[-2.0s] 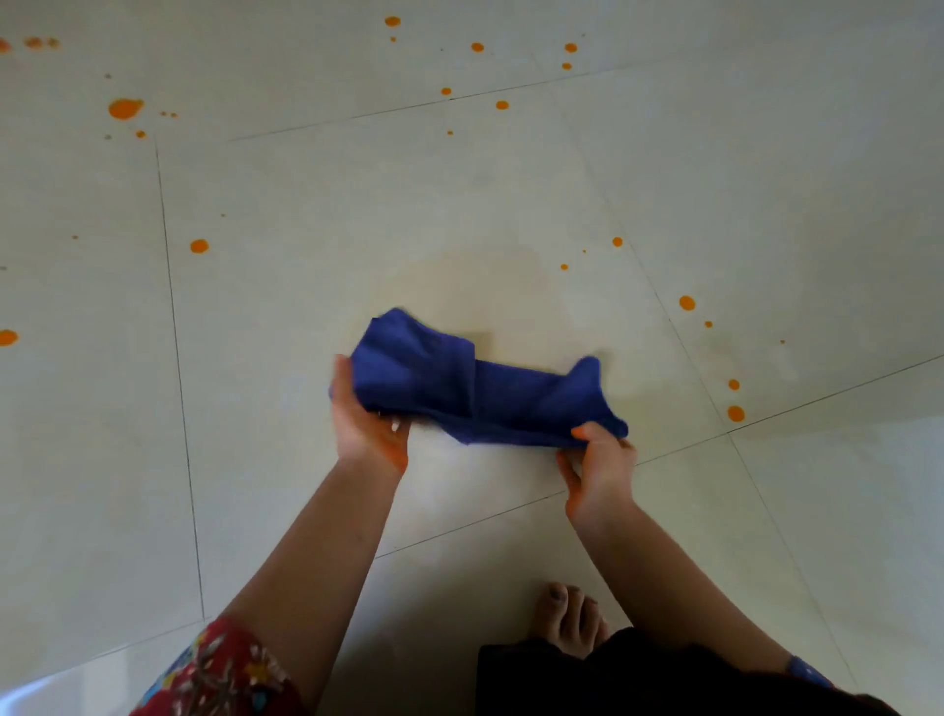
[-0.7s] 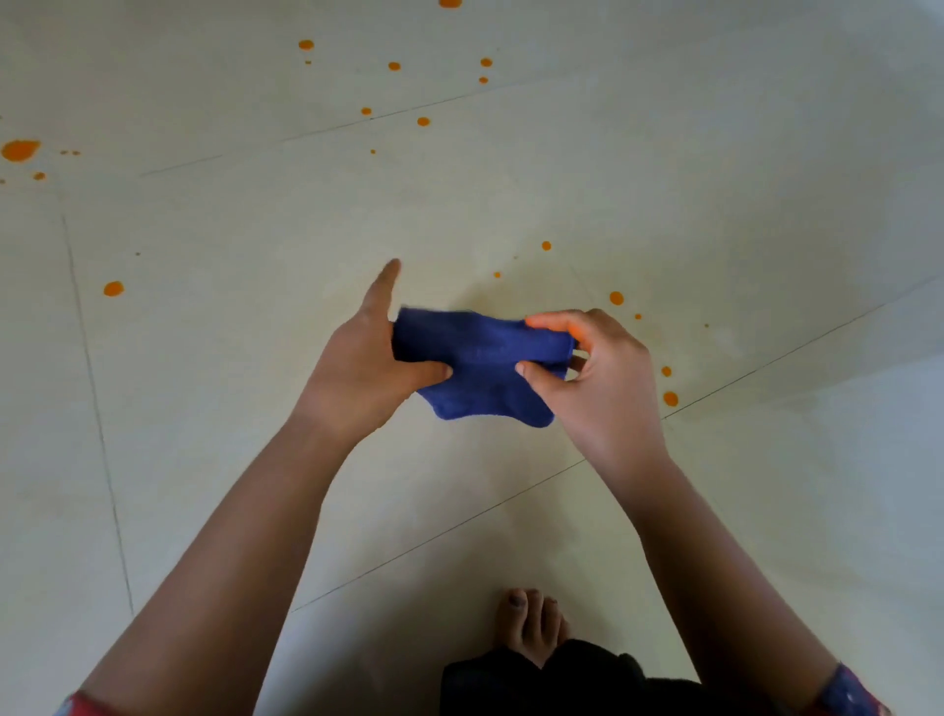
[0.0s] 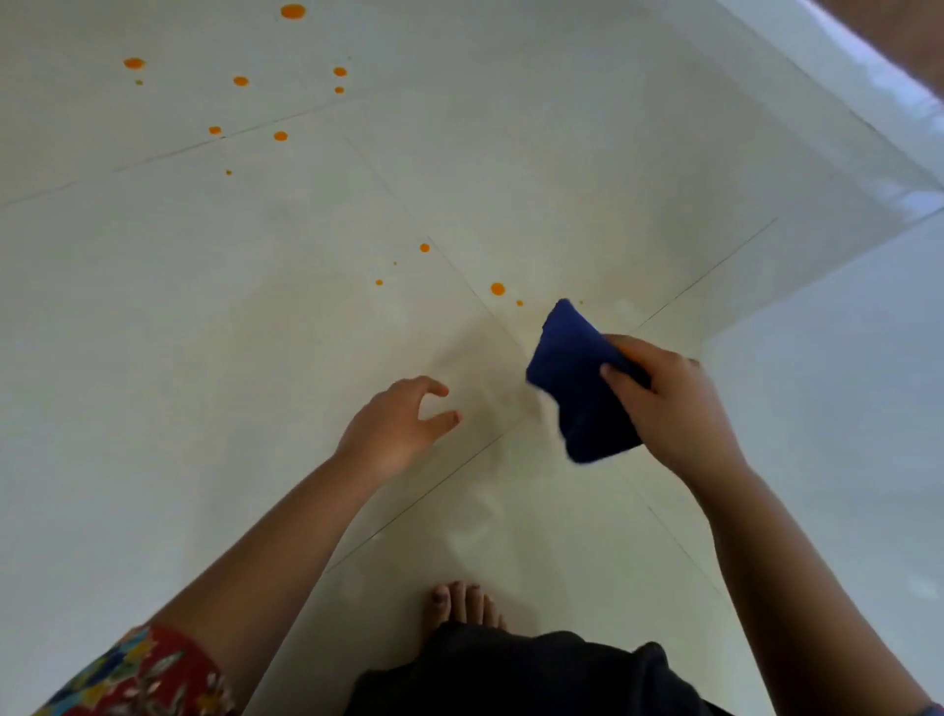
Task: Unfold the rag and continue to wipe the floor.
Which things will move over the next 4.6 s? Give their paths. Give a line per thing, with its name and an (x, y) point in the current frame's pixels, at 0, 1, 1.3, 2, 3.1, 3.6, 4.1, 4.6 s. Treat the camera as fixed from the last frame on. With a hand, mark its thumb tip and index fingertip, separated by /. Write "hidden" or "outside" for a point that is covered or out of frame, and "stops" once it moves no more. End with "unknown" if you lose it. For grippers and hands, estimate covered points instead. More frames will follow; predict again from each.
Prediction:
blue cloth rag: (586, 382) (536, 391) (576, 328) (520, 355) (426, 250) (408, 296) (325, 303) (588, 304)
left hand: (459, 409)/(448, 388) (417, 419)/(391, 359) (418, 419)/(389, 360) (417, 420)/(389, 362) (313, 382)/(276, 335) (310, 380)/(274, 333) (335, 371)/(275, 320) (423, 414)/(392, 330)
right hand: (615, 369)/(581, 345) (518, 374)/(529, 340) (562, 307)/(584, 286) (493, 342)/(499, 309) (395, 236)/(400, 207) (367, 290)/(374, 256) (290, 304)/(270, 276) (570, 283)/(587, 260)

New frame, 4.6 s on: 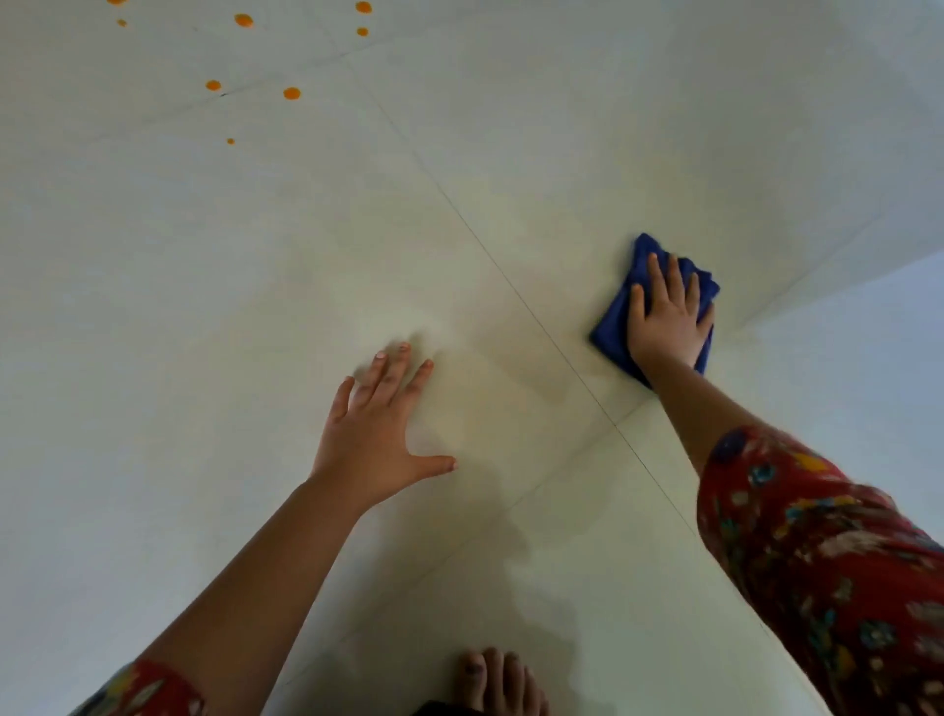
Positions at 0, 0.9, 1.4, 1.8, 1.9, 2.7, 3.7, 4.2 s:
blue cloth rag: (656, 313) (549, 403) (460, 383) (266, 417) (295, 462) (110, 416) outside outside
left hand: (459, 454)/(424, 350) (359, 465)/(285, 393) (281, 480)/(206, 423) (214, 543)/(151, 467) (176, 571)/(118, 486) outside outside outside
right hand: (638, 288)/(659, 259) (517, 389)/(517, 345) (425, 374)/(422, 333) (203, 442)/(195, 384) (240, 491)/(216, 441) (57, 460)/(9, 407) outside outside

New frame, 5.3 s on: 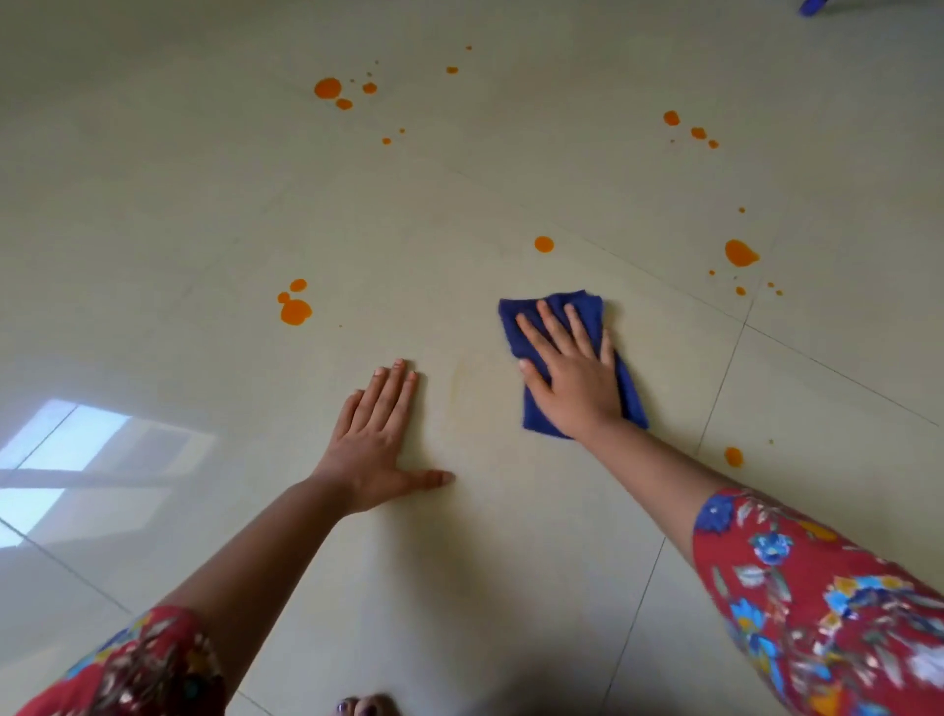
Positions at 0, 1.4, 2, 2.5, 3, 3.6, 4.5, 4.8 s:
blue cloth rag: (571, 365) (570, 323) (586, 316) (541, 354) (495, 376) (410, 273) (417, 348) (355, 377)
left hand: (452, 473)/(408, 364) (473, 321)/(453, 269) (470, 322)/(447, 272) (406, 347)/(393, 303) (254, 368)/(228, 325) (250, 369)/(220, 330) (224, 376)/(212, 336) (225, 376)/(214, 336)
right hand: (523, 361)/(525, 317) (528, 327)/(521, 287) (547, 329)/(529, 294) (501, 370)/(479, 334) (453, 385)/(437, 344) (363, 269)/(365, 234) (383, 377)/(351, 344) (317, 403)/(285, 368)

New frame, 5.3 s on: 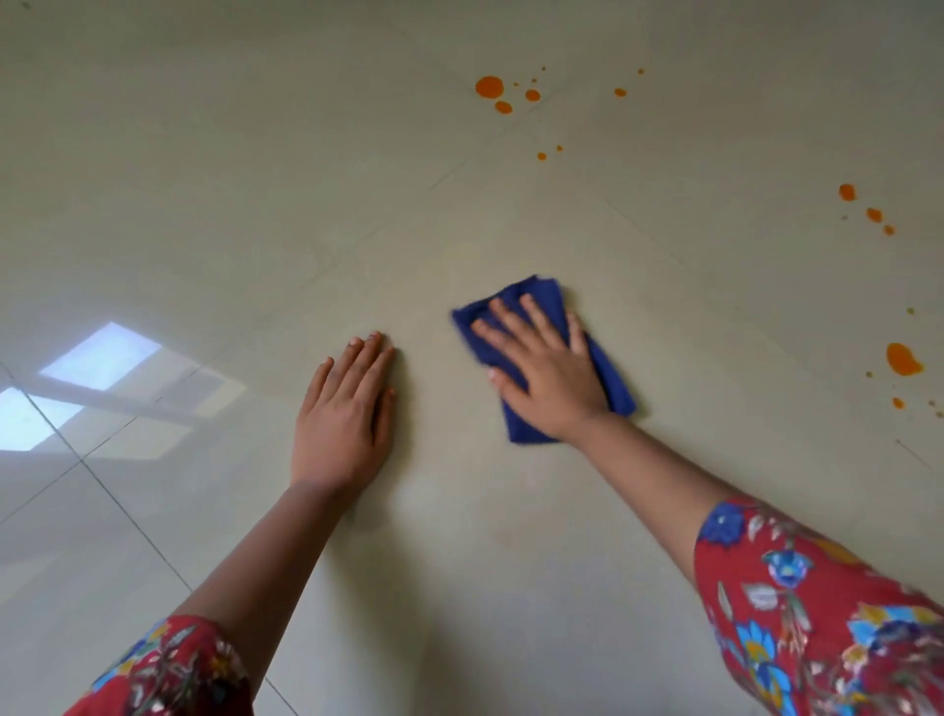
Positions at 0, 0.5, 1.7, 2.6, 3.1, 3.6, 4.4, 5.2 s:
blue cloth rag: (541, 360) (648, 507) (929, 634) outside outside outside (932, 506) (931, 337)
left hand: (387, 391)/(385, 349) (541, 433)/(542, 392) (775, 547)/(771, 478) (832, 547)/(796, 454) (825, 546)/(794, 454) (841, 475)/(806, 392) (846, 470)/(809, 387) (838, 468)/(805, 384)
right hand: (492, 368)/(484, 321) (594, 498)/(598, 441) (871, 593)/(885, 544) (932, 601)/outside (923, 574)/(924, 528) outside (888, 476)/(885, 434) (916, 302)/(928, 279)

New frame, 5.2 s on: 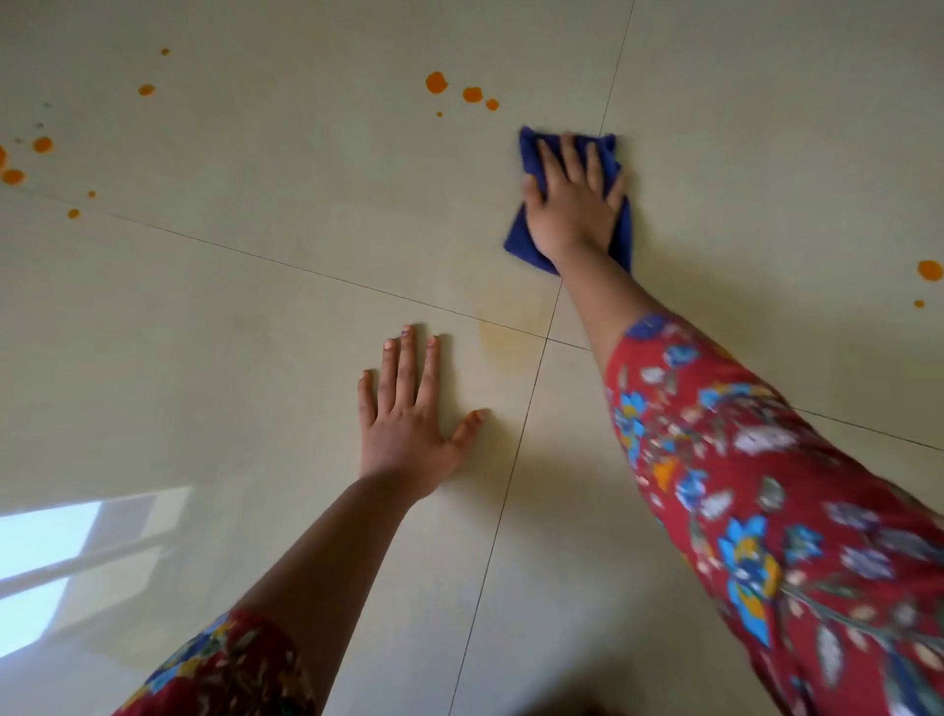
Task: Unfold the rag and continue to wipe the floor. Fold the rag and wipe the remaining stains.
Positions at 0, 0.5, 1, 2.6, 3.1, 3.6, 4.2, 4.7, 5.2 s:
blue cloth rag: (571, 202) (592, 255) (638, 314) hidden (527, 356) (319, 185) (224, 215) (114, 239) (151, 228)
left hand: (479, 406)/(425, 333) (477, 404)/(415, 334) (429, 440)/(395, 370) (459, 326)/(456, 327) (456, 302)/(480, 293) (298, 280)/(356, 234) (162, 183)/(196, 184) (17, 162)/(64, 163) (72, 140)/(95, 180)
right hand: (530, 177)/(542, 144) (541, 235)/(548, 197) (587, 295)/(594, 257) unknown

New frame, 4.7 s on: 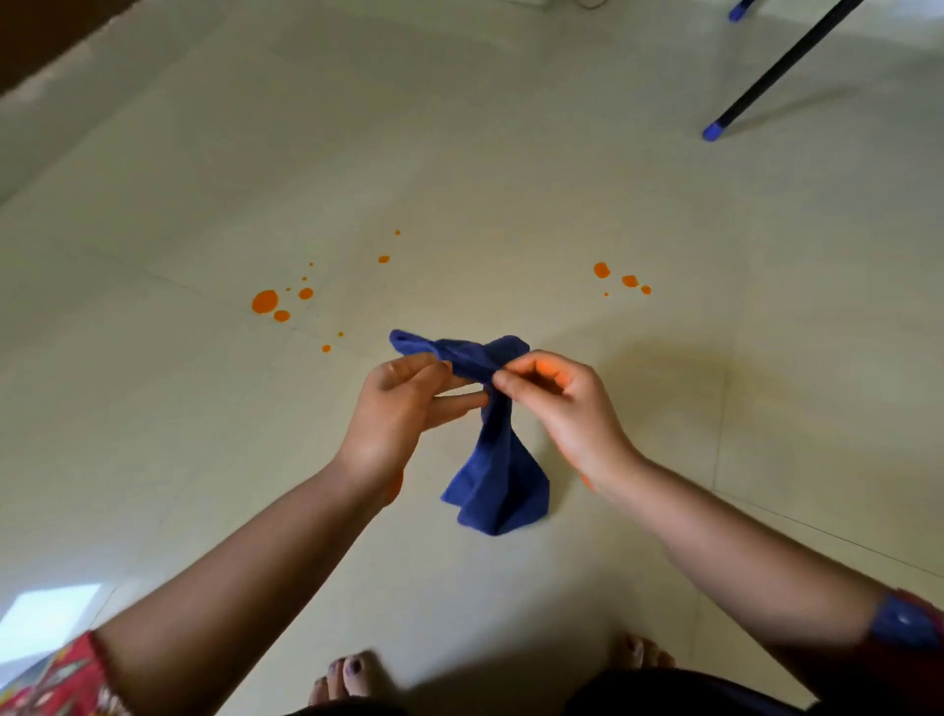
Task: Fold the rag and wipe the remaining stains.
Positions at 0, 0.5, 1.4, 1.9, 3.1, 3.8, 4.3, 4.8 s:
blue cloth rag: (491, 421) (518, 416) (485, 464) (498, 423) (489, 467) (486, 463) (488, 453) (480, 441)
left hand: (440, 366)/(473, 370) (474, 353)/(461, 371) (374, 434)/(378, 425) (381, 433)/(394, 392) (370, 410)/(387, 416) (356, 427)/(379, 419) (366, 424)/(362, 417) (390, 409)/(414, 404)
right hand: (498, 377)/(498, 386) (502, 341)/(512, 349) (594, 446)/(583, 436) (628, 400)/(615, 391) (630, 396)/(647, 423) (611, 407)/(615, 392) (586, 392)/(614, 382) (532, 415)/(556, 387)

